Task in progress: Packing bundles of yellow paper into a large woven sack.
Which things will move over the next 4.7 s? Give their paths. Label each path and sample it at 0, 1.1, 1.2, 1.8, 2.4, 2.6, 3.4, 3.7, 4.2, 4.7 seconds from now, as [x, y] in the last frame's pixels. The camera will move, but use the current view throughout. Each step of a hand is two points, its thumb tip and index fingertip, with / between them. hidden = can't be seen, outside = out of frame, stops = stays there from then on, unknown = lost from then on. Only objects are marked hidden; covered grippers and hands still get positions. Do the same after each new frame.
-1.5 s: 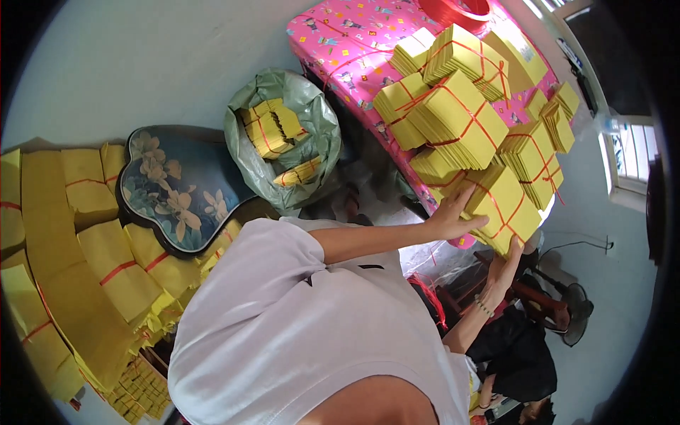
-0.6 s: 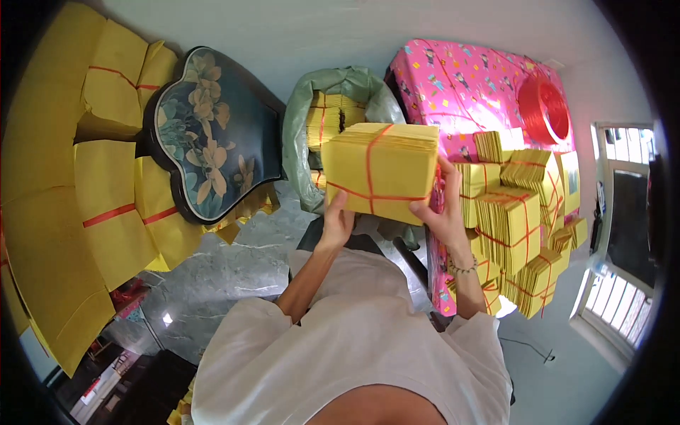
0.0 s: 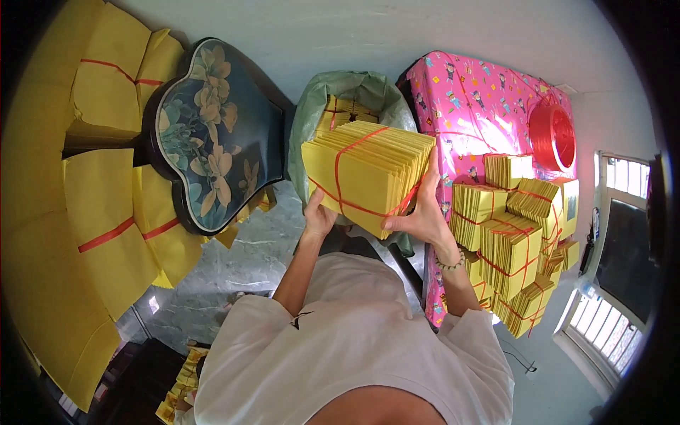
yellow paper bundle tied with red string: [368, 175] [343, 168] [342, 168] [331, 164] [324, 165] [321, 165] [319, 171] [324, 172] [319, 180] [320, 182]
left hand: [316, 188]/[326, 170] [337, 198]/[335, 183] [339, 197]/[334, 181] [349, 199]/[339, 184] [348, 194]/[332, 189] [332, 195]/[329, 196] [344, 196]/[330, 183] [331, 200]/[323, 191] [310, 195]/[310, 191] [293, 177]/[302, 173]
right hand: [377, 228]/[440, 149] [364, 165]/[368, 126] [358, 165]/[361, 125] [336, 170]/[323, 126] [332, 177]/[317, 136] [329, 177]/[316, 135] [328, 193]/[320, 154] [334, 192]/[328, 150] [328, 198]/[315, 159] [331, 156]/[335, 155]

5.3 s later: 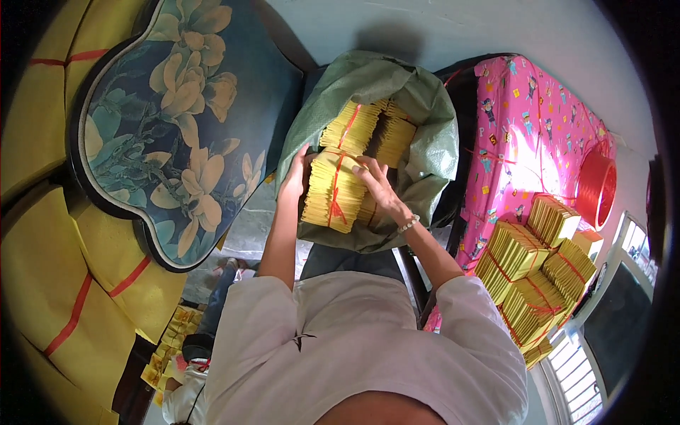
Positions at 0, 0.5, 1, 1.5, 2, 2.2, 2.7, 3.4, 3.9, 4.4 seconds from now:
yellow paper bundle tied with red string: [335, 191] [341, 185] [342, 182] [340, 179] [346, 167] [341, 169] [326, 173] [325, 177] [342, 180] [348, 165]
large green woven sack: [369, 151] [369, 151] [369, 151] [369, 151] [369, 151] [369, 151] [372, 142] [374, 145] [382, 144] [367, 158]
left hand: [308, 145]/[320, 154] [337, 147]/[344, 149] [330, 141]/[336, 147] [306, 165]/[316, 172] [314, 155]/[324, 160] [305, 165]/[308, 167] [290, 164]/[283, 161] [333, 216]/[295, 210] [337, 219]/[330, 208] [343, 224]/[335, 207]
right hand: [357, 172]/[360, 162] [352, 146]/[351, 113] [353, 142]/[350, 113] [370, 171]/[353, 170] [373, 162]/[355, 159] [375, 157]/[377, 151] [330, 209]/[320, 150] [339, 192]/[326, 139] [350, 193]/[348, 167] unknown

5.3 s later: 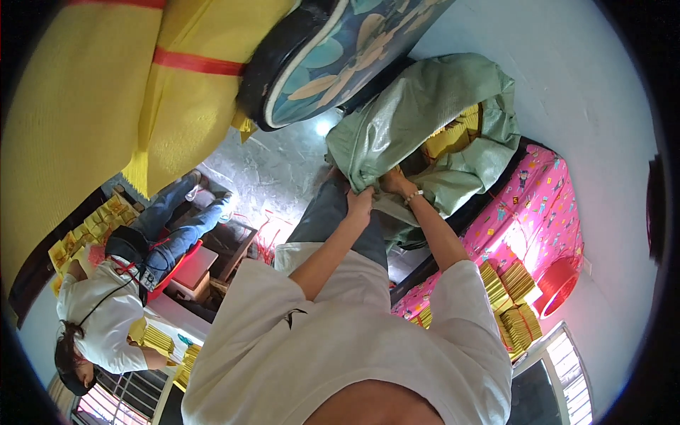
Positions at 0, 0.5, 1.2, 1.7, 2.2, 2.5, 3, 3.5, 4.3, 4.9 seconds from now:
yellow paper bundle tied with red string: [433, 138] [452, 141] [452, 125] [501, 137] [501, 137] [501, 137] [501, 137] [501, 137] [501, 137] [429, 120]
large green woven sack: [425, 143] [456, 152] [450, 140] [442, 131] [456, 134] [452, 136] [440, 143] [444, 134] [434, 145] [434, 145]
left hand: [378, 189]/[371, 181] [383, 200]/[379, 189] [453, 127]/[461, 102] [461, 130]/[471, 102] [450, 140]/[465, 120] [449, 147]/[458, 122] [464, 125]/[458, 106] [448, 122]/[450, 103] [445, 100]/[441, 91] [381, 138]/[395, 104]
right hand: [380, 181]/[374, 168] [377, 179]/[381, 177] [488, 125]/[501, 112] [492, 118]/[508, 113] [503, 121]/[518, 119] [488, 132]/[505, 126] [491, 126]/[513, 113] [490, 90]/[502, 86] [510, 120]/[531, 117] [392, 140]/[432, 106]

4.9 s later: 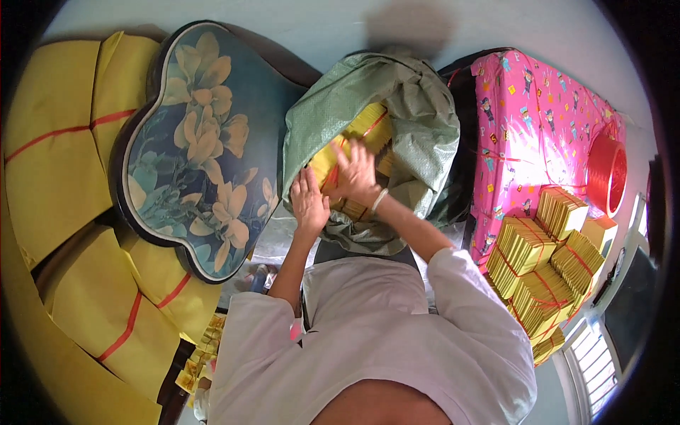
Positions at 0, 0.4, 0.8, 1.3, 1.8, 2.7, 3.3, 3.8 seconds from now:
yellow paper bundle tied with red string: [329, 168] [336, 168] [333, 164] [338, 157] [353, 153] [349, 150] [348, 162] [346, 163]
left hand: [324, 197]/[309, 168] [347, 220]/[336, 198] [313, 188]/[325, 181] [318, 168]/[334, 159] [335, 155]/[323, 154] [349, 149]/[332, 136] [365, 156]/[348, 134] [374, 173]/[358, 150]
right hand: [334, 190]/[336, 139] [328, 192]/[332, 140] [333, 185]/[330, 136] [336, 187]/[328, 148] [338, 177]/[337, 151] [358, 160]/[355, 127] [364, 135]/[354, 107] [365, 133]/[354, 106]

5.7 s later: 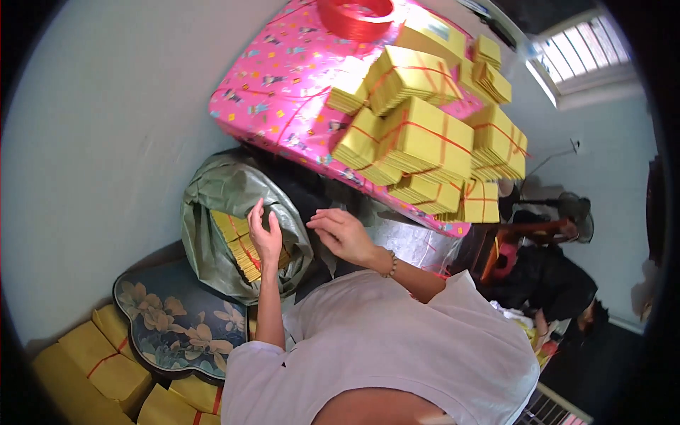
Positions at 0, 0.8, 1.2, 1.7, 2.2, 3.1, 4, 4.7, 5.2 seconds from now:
yellow paper bundle tied with red string: [426, 140] [426, 139] [406, 175] [268, 213] [264, 205] [279, 210] [277, 229] [276, 228] [272, 229]
left hand: [271, 214]/[261, 201] [410, 136]/[402, 122] [383, 213]/[350, 179] [284, 236]/[276, 232] [305, 228]/[305, 222] [280, 229]/[279, 219] [305, 243]/[297, 234] [303, 241]/[296, 240] [299, 239]/[285, 236]
right hand: [320, 232]/[314, 226] [459, 144]/[445, 140] [457, 182]/[441, 164] [280, 206]/[273, 208] [273, 195]/[275, 185] [295, 197]/[293, 191] [276, 220]/[263, 200] [286, 231]/[259, 207] [290, 243]/[257, 214]

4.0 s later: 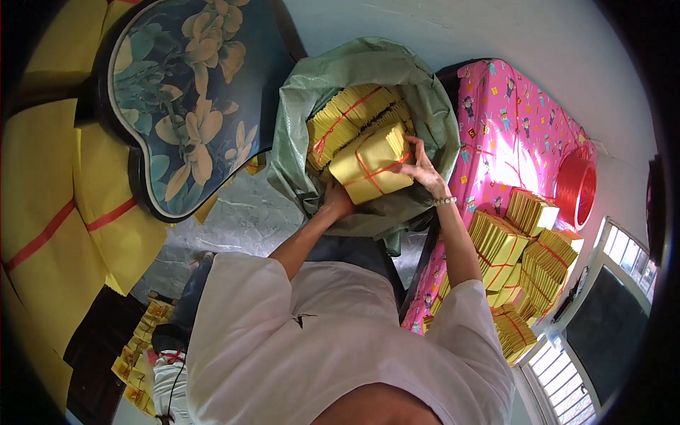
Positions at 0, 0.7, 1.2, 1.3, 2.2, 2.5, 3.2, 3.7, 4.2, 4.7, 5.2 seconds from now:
left hand: [356, 194]/[360, 179] [364, 195]/[358, 183] [363, 188]/[359, 169] [361, 189]/[357, 171] [354, 192]/[348, 186] [348, 201]/[345, 180] [350, 185]/[349, 178] [357, 187]/[354, 176] [357, 183]/[358, 173] [356, 197]/[357, 183] [322, 145]/[277, 133]
right hand: [400, 170]/[408, 142] [385, 181]/[405, 141] [373, 191]/[402, 145] [378, 185]/[402, 157] [358, 190]/[356, 193] [359, 188]/[356, 192] [361, 194]/[363, 188] [367, 188]/[369, 189] [370, 190]/[373, 184] [367, 197]/[369, 192] [421, 166]/[456, 171]

